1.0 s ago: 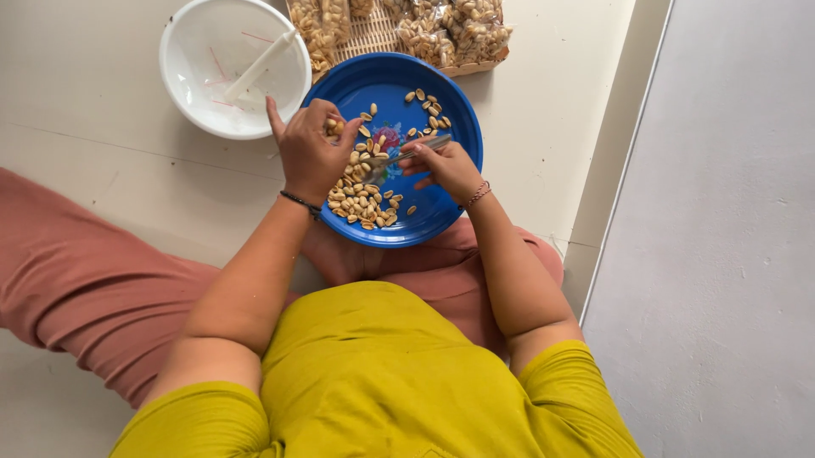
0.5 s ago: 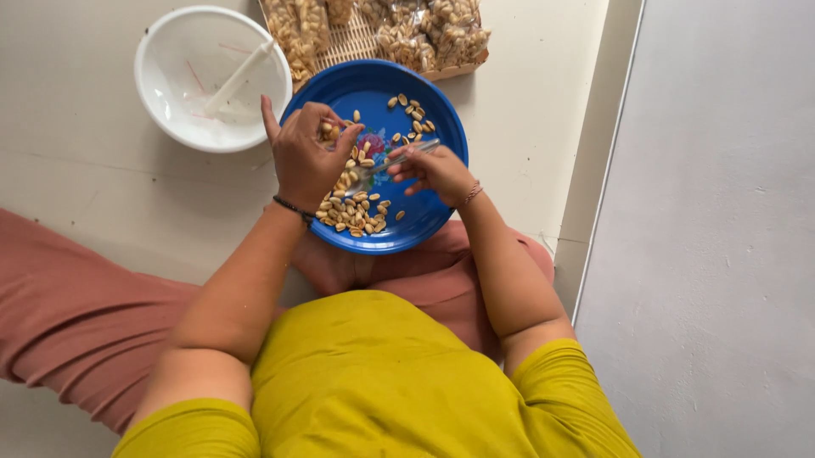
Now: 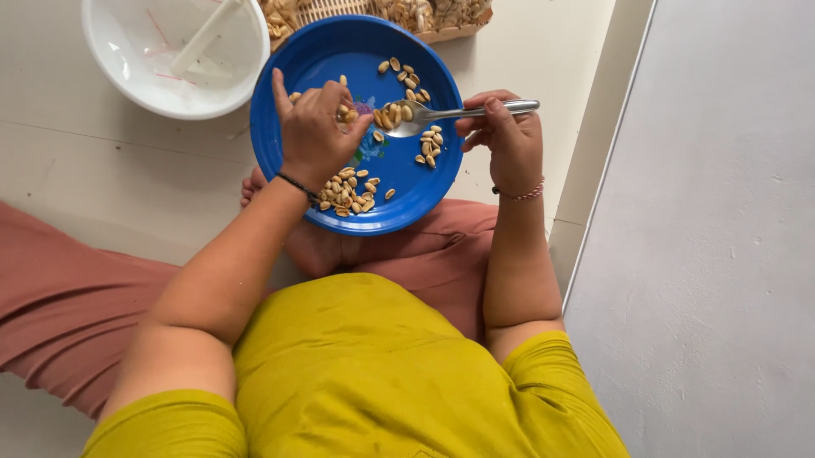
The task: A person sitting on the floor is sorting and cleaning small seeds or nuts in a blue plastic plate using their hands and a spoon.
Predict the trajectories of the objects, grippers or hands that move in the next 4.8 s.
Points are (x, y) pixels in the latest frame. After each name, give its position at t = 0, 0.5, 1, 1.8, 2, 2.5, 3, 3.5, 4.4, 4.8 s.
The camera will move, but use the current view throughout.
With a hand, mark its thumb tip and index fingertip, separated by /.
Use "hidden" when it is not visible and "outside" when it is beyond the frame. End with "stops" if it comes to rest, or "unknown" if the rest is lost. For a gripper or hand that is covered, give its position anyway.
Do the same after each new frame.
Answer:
metal spoon: (456, 113) (428, 148) (413, 172) (413, 187) (420, 182) (405, 186) (406, 166) (440, 137) stops
small clear plastic bag of peanuts: (348, 116) (386, 140) (385, 144) (380, 151) (378, 145) (378, 156) (367, 148) (350, 129) (348, 129) (375, 137)
left hand: (363, 108)/(348, 105) (401, 129)/(390, 122) (396, 137)/(392, 134) (389, 162)/(387, 155) (388, 158)/(388, 147) (389, 168)/(386, 158) (384, 157)/(381, 144) (374, 129)/(360, 119) (349, 117)/(345, 83) (389, 133)/(378, 87)
right hand: (492, 102)/(470, 101) (430, 149)/(426, 144) (421, 176)/(415, 176) (429, 199)/(418, 192) (436, 196)/(424, 187) (420, 192)/(408, 188) (436, 159)/(422, 159) (456, 117)/(456, 118) (503, 97)/(504, 101) (384, 144)/(387, 137)

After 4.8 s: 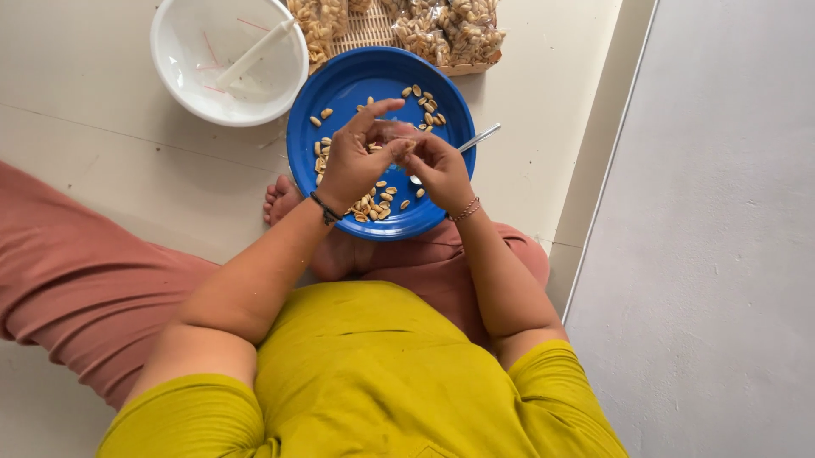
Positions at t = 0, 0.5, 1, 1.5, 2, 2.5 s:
small clear plastic bag of peanuts: (392, 146) (403, 151) (394, 163) (393, 166) (396, 165) (383, 158)
left hand: (406, 142)/(399, 99) (409, 163)/(406, 141) (407, 175)/(414, 149) (399, 172)/(401, 167) (408, 175)/(402, 172) (405, 164)/(390, 163)
right hand: (401, 153)/(404, 147) (413, 155)/(414, 142) (409, 160)/(403, 161) (393, 182)/(390, 177) (391, 185)/(392, 178) (469, 154)/(488, 125)

